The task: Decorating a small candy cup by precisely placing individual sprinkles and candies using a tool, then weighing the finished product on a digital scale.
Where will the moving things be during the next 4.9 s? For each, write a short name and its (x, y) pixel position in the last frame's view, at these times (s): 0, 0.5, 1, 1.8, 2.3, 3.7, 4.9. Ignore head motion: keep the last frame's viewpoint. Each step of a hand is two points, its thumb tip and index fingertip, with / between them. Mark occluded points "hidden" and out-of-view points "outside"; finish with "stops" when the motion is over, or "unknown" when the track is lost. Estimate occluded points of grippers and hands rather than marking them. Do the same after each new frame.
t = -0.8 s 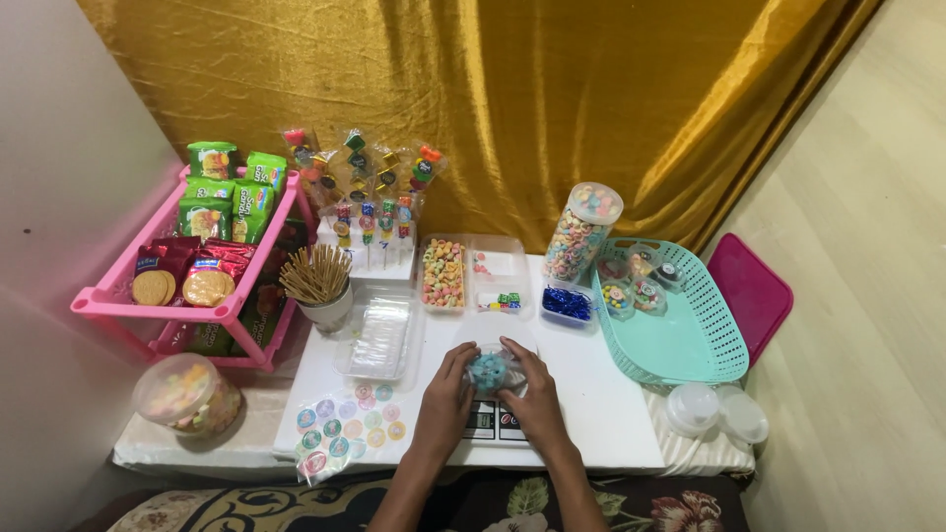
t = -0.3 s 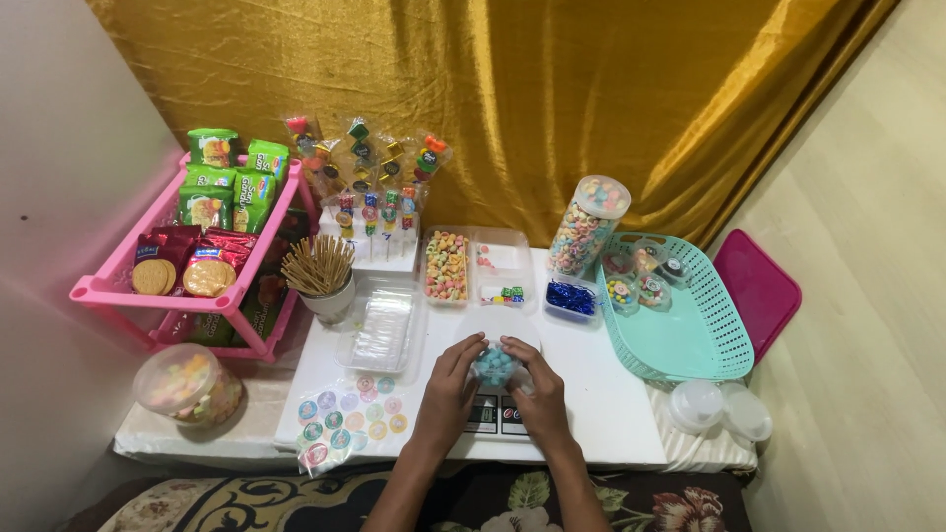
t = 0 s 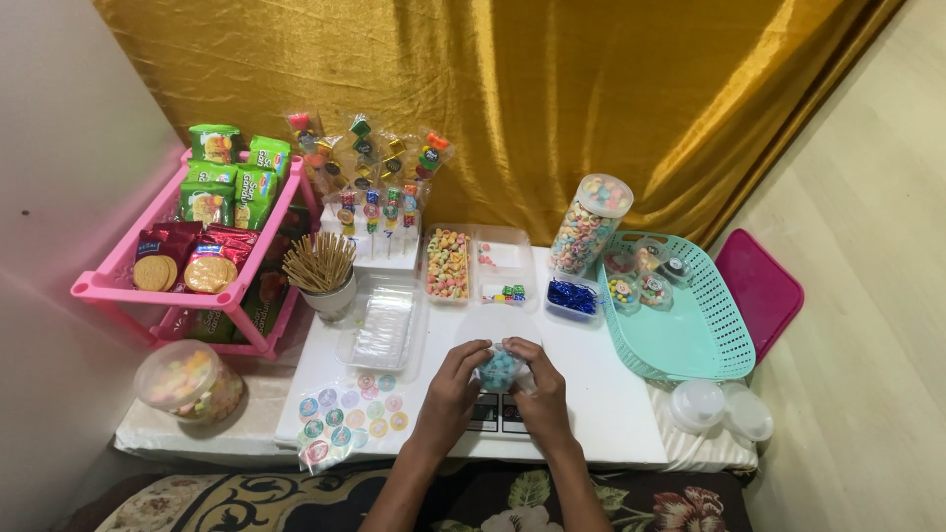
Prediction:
left hand: (475, 388)/(491, 353) (484, 393)/(495, 359) (485, 391)/(492, 352) (482, 388)/(488, 347) (483, 386)/(492, 345) (488, 388)/(490, 352) (498, 388)/(485, 348)

